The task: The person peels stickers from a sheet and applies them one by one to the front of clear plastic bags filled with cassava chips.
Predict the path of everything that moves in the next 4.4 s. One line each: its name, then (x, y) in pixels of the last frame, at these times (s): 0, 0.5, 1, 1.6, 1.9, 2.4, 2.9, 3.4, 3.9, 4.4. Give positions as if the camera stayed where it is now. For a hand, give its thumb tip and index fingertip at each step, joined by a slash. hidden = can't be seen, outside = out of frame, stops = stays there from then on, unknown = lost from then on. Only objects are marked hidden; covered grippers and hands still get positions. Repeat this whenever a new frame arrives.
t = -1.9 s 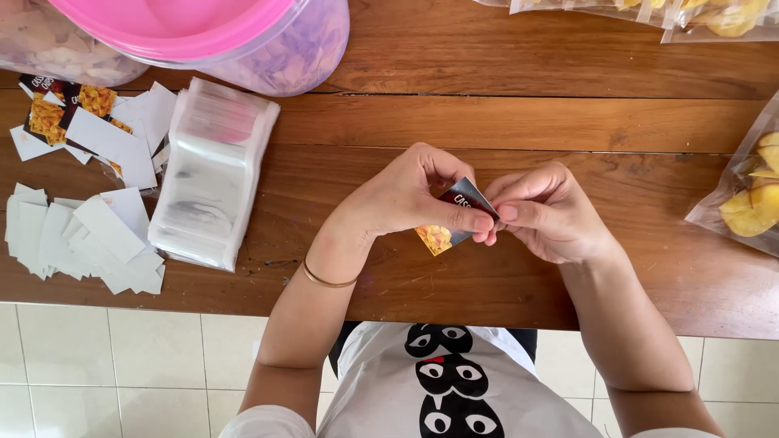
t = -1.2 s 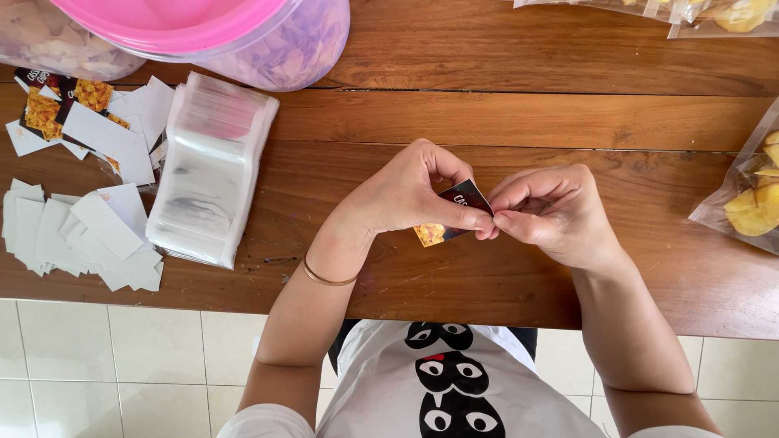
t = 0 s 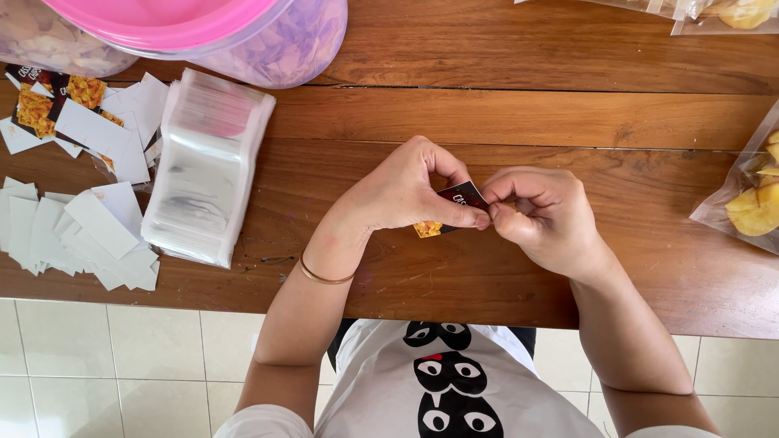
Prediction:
cassava chips sticker: (450, 209) (446, 216) (448, 214) (452, 219) (447, 216) (451, 219) (543, 123) (516, 147) (504, 126) (375, 92)
left hand: (485, 231)/(479, 218) (483, 244)/(480, 223) (482, 239)/(478, 218) (491, 248)/(481, 229) (485, 244)/(475, 224) (487, 252)/(478, 230) (525, 170)/(532, 145) (491, 147)/(504, 144) (476, 141)/(486, 140) (353, 102)/(357, 103)
right hand: (488, 206)/(486, 216) (487, 217)/(485, 224) (498, 219)/(491, 222) (488, 225)/(495, 227) (494, 228)/(487, 226) (490, 229)/(491, 229) (529, 149)/(535, 154) (541, 157)/(534, 164) (530, 133)/(533, 128) unknown

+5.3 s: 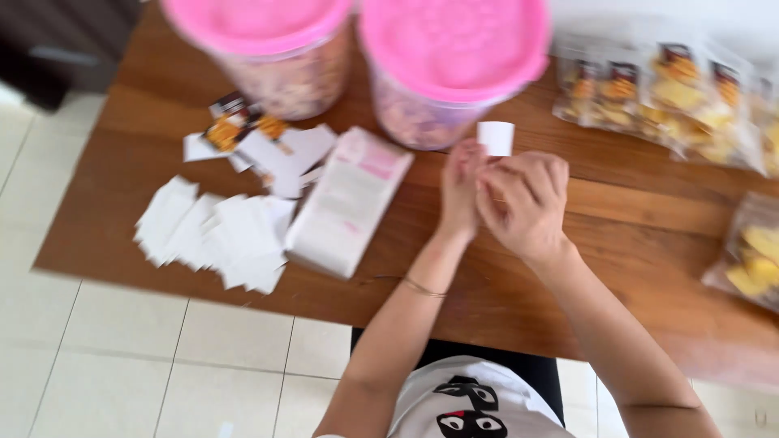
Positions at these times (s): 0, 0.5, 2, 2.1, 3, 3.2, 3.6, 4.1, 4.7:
cassava chips sticker: (495, 139) (632, 185) (702, 218) (601, 193) (562, 204) (572, 203) (564, 206) stops
clear bag of cassava chips: (750, 253) (750, 253) (593, 179) (563, 177) stops
left hand: (479, 148)/(486, 144) (595, 182)/(602, 172) (583, 155)/(586, 151) (549, 158)/(552, 149) (557, 161)/(566, 165) (548, 164)/(554, 162) stops
right hand: (473, 185)/(476, 176) (648, 197)/(646, 194) (725, 219)/(720, 247) (616, 190)/(615, 195) (570, 198)/(569, 200) (579, 197)/(576, 205) (570, 198)/(573, 211) stops

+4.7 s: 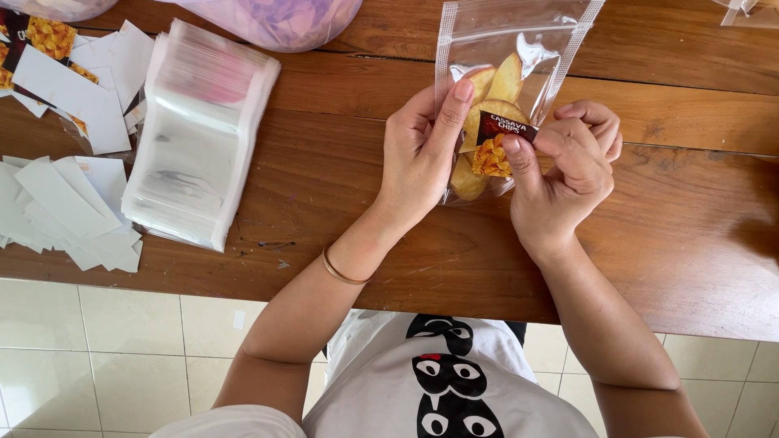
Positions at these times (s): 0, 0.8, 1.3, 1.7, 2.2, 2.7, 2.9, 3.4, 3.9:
cassava chips sticker: (503, 145) (507, 157) (504, 150) (510, 147) (507, 145) (505, 132) (504, 129) (506, 124) (516, 169)
clear bag of cassava chips: (503, 100) (507, 104) (508, 106) (508, 106) (508, 106) (507, 107) (504, 105) (502, 102) (533, 142)
left hand: (467, 90)/(492, 73) (472, 94)/(496, 75) (474, 98)/(495, 73) (473, 96)/(496, 74) (475, 98)/(483, 122) (473, 97)/(457, 144) (473, 99)/(454, 144) (467, 97)/(493, 74) (508, 126)/(519, 138)
right hand: (506, 134)/(520, 153) (520, 149)/(526, 166) (514, 140)/(525, 157) (516, 140)/(517, 142) (513, 137)/(524, 154) (505, 129)/(523, 151) (503, 127)/(523, 148) (486, 142)/(577, 75) (535, 118)/(596, 118)

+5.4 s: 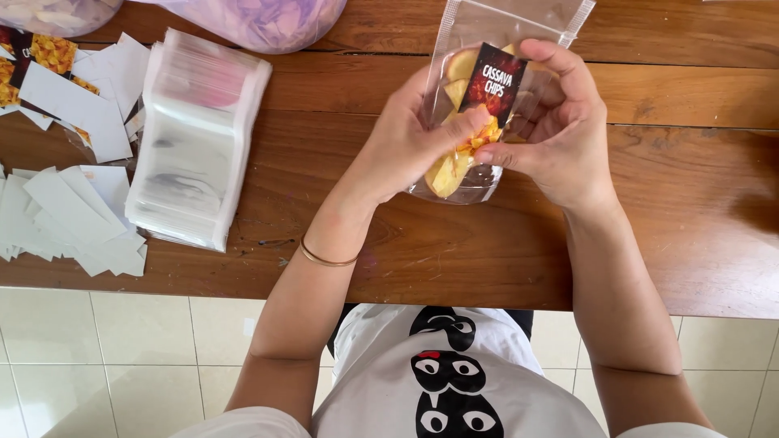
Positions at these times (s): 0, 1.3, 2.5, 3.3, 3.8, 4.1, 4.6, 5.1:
cassava chips sticker: (489, 97) (518, 120) (507, 101) outside outside hidden hidden hidden
clear bag of cassava chips: (492, 95) (517, 103) (497, 95) outside outside hidden hidden hidden
cassava chips sticker: (65, 97) (65, 97) (65, 97) (65, 97) (65, 97) (65, 97) (65, 97) (49, 88)
left hand: (480, 107)/(488, 58) (501, 172)/(512, 89) (497, 144)/(483, 54) outside outside outside outside outside
right hand: (478, 154)/(522, 53) (550, 82)/(571, 76) (564, 75)/(570, 37) outside outside unknown

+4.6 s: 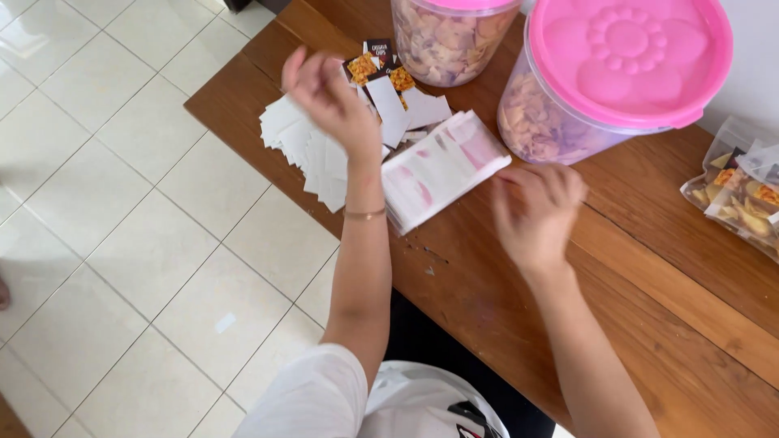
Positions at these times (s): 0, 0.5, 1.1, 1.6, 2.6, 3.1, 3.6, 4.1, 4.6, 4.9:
cassava chips sticker: (386, 102) (384, 99) (425, 71) (706, 263) (665, 280) (638, 277) (630, 283) (632, 282) (624, 287) (624, 288)
left hand: (334, 67)/(312, 56) (301, 102)/(288, 95) (418, 154)/(425, 150) (688, 221)/(693, 214) (681, 267)/(676, 266) (681, 271)/(659, 273) (670, 293)/(652, 285) (681, 297)/(660, 283) (672, 294)/(653, 289) (670, 294)/(649, 289)
right hand: (502, 180)/(504, 178) (376, 114)/(399, 95) (423, 77)/(436, 80) (711, 268)/(710, 274) (725, 285)/(724, 275) (660, 288)/(660, 278) (658, 304)/(651, 297) (651, 298)/(650, 296) (648, 303)/(643, 298) (654, 306)/(647, 299)

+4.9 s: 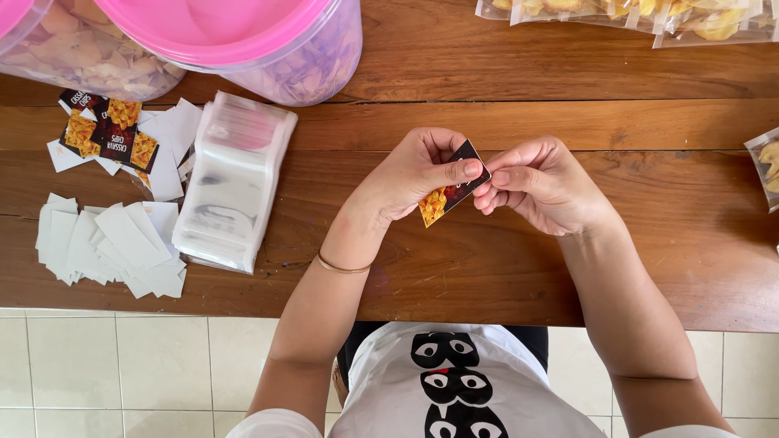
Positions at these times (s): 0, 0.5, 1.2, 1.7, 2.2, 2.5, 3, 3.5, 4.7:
cassava chips sticker: (453, 184) (451, 181) (456, 175) (453, 179) (470, 171) (509, 122) (500, 125) (471, 110) (291, 266)
left hand: (487, 168)/(473, 170) (488, 173)/(473, 170) (491, 167)/(477, 165) (489, 175)/(474, 174) (494, 163)/(471, 129) (505, 151)/(506, 126) (476, 133)/(483, 134) (442, 138)/(448, 137) (267, 291)/(276, 299)
right hand: (494, 179)/(483, 176) (491, 178)/(487, 178) (489, 173)/(486, 173) (492, 179)/(492, 181) (495, 169)/(496, 170) (500, 138)/(502, 143) (510, 143)/(510, 145) (532, 131)/(516, 130) (319, 283)/(309, 267)

